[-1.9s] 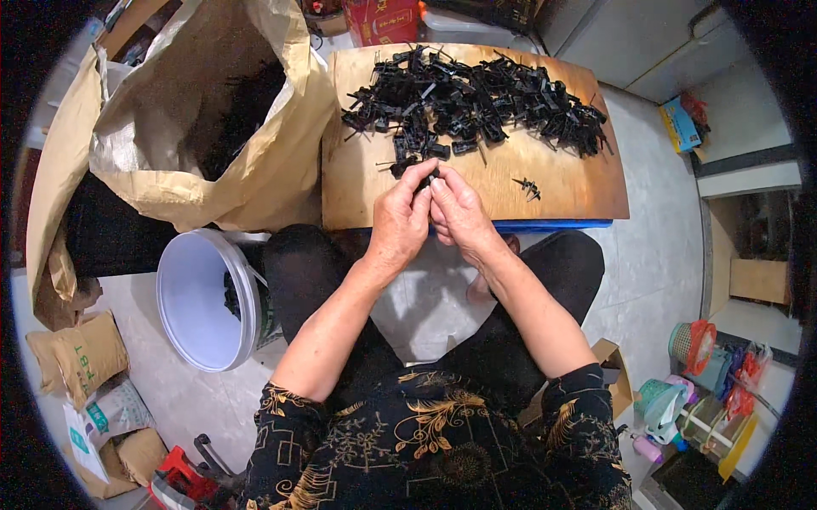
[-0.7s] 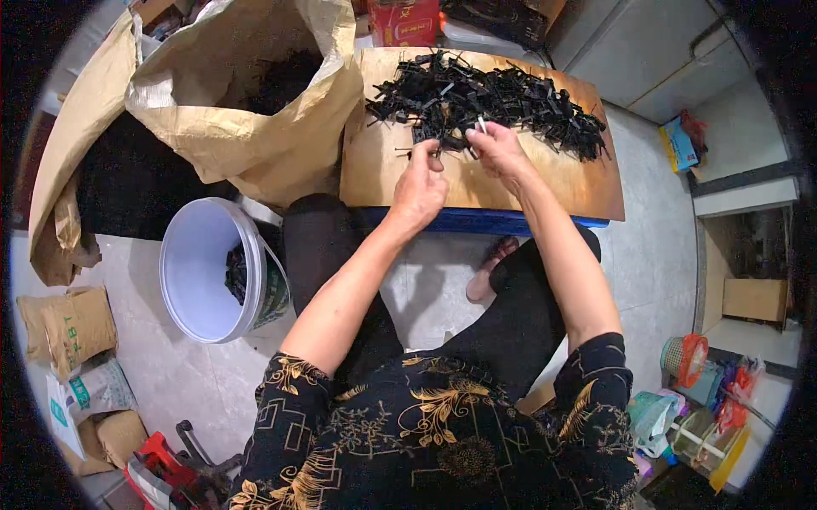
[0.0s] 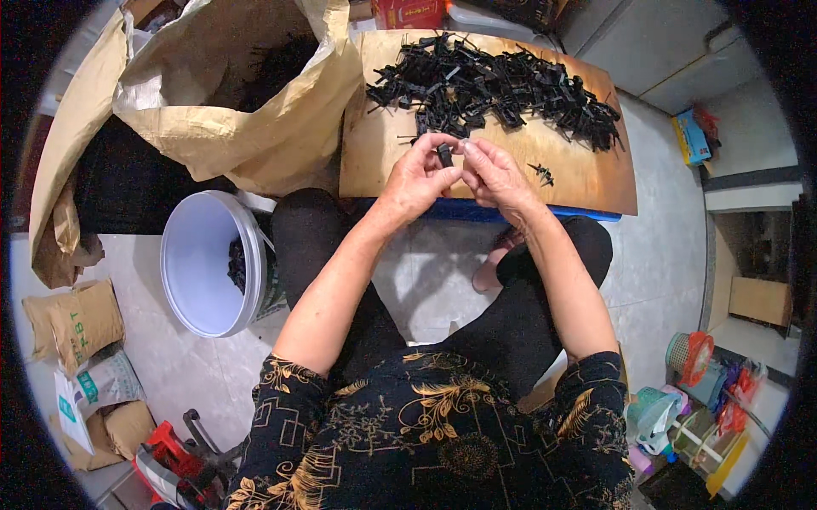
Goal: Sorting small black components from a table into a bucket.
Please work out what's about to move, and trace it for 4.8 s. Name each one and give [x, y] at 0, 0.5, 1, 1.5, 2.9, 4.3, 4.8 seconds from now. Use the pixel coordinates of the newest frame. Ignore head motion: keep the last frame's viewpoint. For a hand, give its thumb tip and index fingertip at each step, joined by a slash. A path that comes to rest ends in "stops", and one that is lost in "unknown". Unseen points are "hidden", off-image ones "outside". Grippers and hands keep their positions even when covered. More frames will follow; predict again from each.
small metal trimming blade: [458, 148] [450, 162] [443, 157] [446, 142] [451, 151] hidden hidden
black plastic component with sprue: [444, 154] [440, 161] [439, 160] [411, 135] [446, 146] [420, 191] [423, 201]
black plastic component with sprue: hidden hidden hidden hidden hidden [478, 115] [452, 162]
left hand: [464, 171]/[459, 148] [455, 174]/[445, 155] [440, 172]/[437, 150] [430, 141]/[421, 128] [447, 159]/[450, 133] [423, 131]/[425, 154] [440, 143]/[453, 151]
right hand: [467, 145]/[455, 155] [455, 164]/[456, 179] [446, 164]/[448, 175] [457, 146]/[446, 148] [457, 152]/[442, 148] [480, 122]/[480, 110] [473, 156]/[458, 140]

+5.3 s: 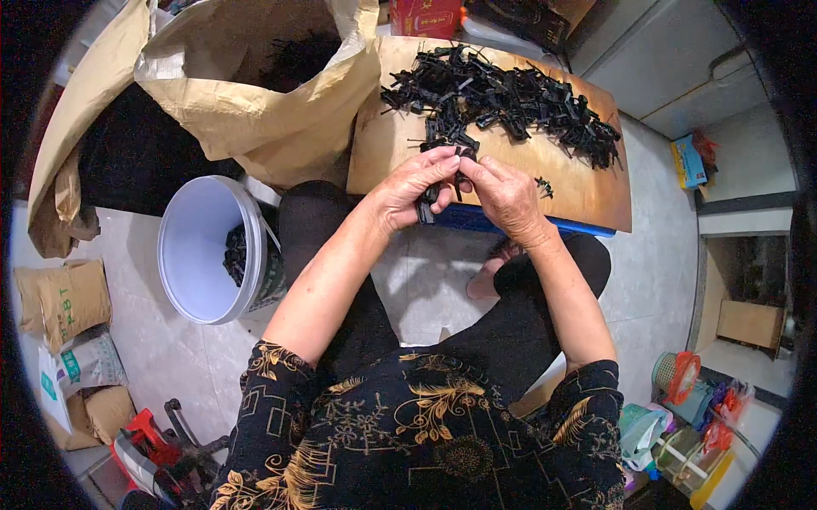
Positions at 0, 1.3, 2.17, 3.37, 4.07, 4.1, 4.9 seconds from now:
small metal trimming blade: hidden hidden [479, 151] [456, 166] [478, 135] [484, 136] hidden
black plastic component with sprue: [461, 166] [456, 149] [444, 149] [446, 164] [371, 142] [340, 149] hidden
left hand: [457, 156]/[469, 158] [454, 157]/[461, 136] [437, 151]/[438, 139] [459, 176]/[455, 158] [381, 151]/[369, 127] [359, 153]/[345, 129] [409, 175]/[410, 159]
right hand: [478, 177]/[466, 159] [461, 149]/[452, 143] [467, 158]/[461, 155] [462, 168]/[455, 182] [463, 141]/[466, 134] [467, 141]/[475, 131] [489, 138]/[496, 137]

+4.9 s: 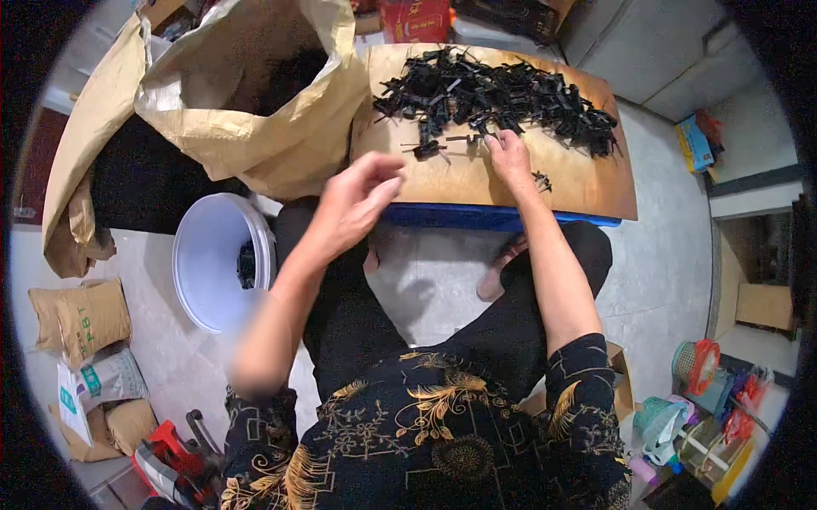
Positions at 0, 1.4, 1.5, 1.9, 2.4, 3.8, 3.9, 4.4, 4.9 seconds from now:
small metal trimming blade: hidden hidden hidden hidden hidden [478, 152] [477, 155] [461, 160] [451, 165]
black plastic component with sprue: [485, 135] [454, 158] [453, 152] [457, 145] [461, 144] [459, 170] [459, 171] [450, 159] [443, 161]
left hand: [399, 181]/[400, 166] [452, 163]/[456, 154] [454, 162]/[453, 147] [457, 158]/[460, 140] [461, 157]/[465, 141] [460, 172]/[467, 151] [462, 174]/[469, 152] [459, 169]/[457, 151] [452, 175]/[446, 158]
right hand: [485, 137]/[492, 135] [468, 172]/[465, 147] [461, 167]/[464, 143] [466, 148]/[456, 140] [467, 146]/[455, 141] [469, 162]/[463, 166] [467, 166]/[461, 168] [466, 162]/[459, 178] [453, 169]/[452, 180]

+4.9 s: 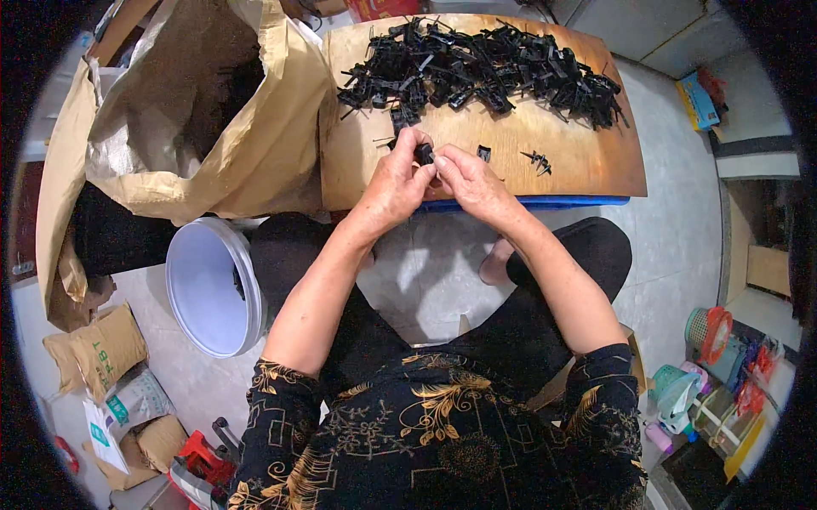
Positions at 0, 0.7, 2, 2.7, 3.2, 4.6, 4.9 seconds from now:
small metal trimming blade: [434, 156] hidden [451, 153] [438, 146] [463, 133] hidden hidden
black plastic component with sprue: [424, 153] [393, 158] hidden hidden hidden hidden hidden
black plastic component with sprue: [484, 154] [484, 154] [433, 152] [429, 148] [417, 138] [441, 141] [443, 137]
left hand: [436, 168]/[427, 149] [392, 119]/[398, 139] [452, 167]/[441, 141] [438, 159]/[429, 140] [419, 133]/[420, 115] [440, 152]/[441, 126] [444, 152]/[447, 129]
right hand: [437, 161]/[437, 172] [505, 161]/[493, 139] [460, 155]/[453, 157] [440, 151]/[437, 153] [455, 143]/[446, 144] stops

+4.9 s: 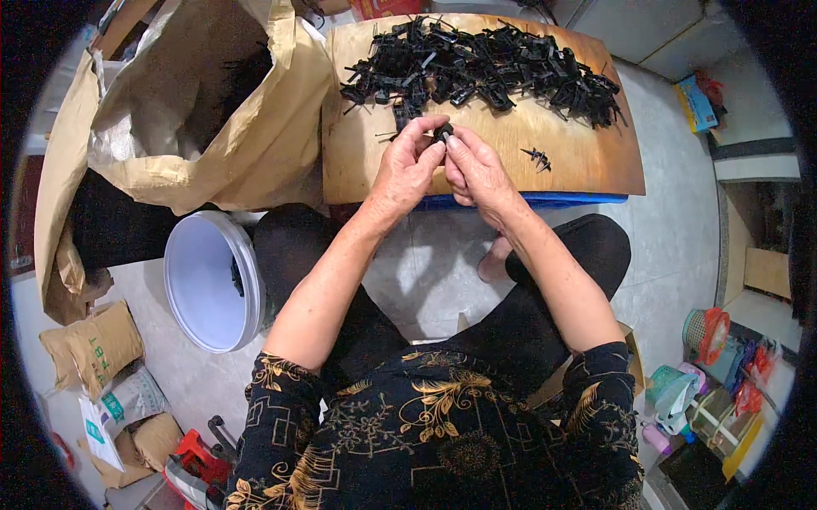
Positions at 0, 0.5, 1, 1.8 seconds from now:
black plastic component with sprue: [443, 131] [418, 136] [173, 259] hidden
black plastic component with sprue: [500, 101] [500, 101] [493, 99] [422, 144]
left hand: [444, 147]/[447, 124] [423, 142]/[428, 120] [179, 268]/[168, 247] [411, 116]/[440, 134]
right hand: [451, 138]/[440, 140] [430, 131]/[418, 129] [483, 104]/[502, 98] [457, 152]/[443, 130]

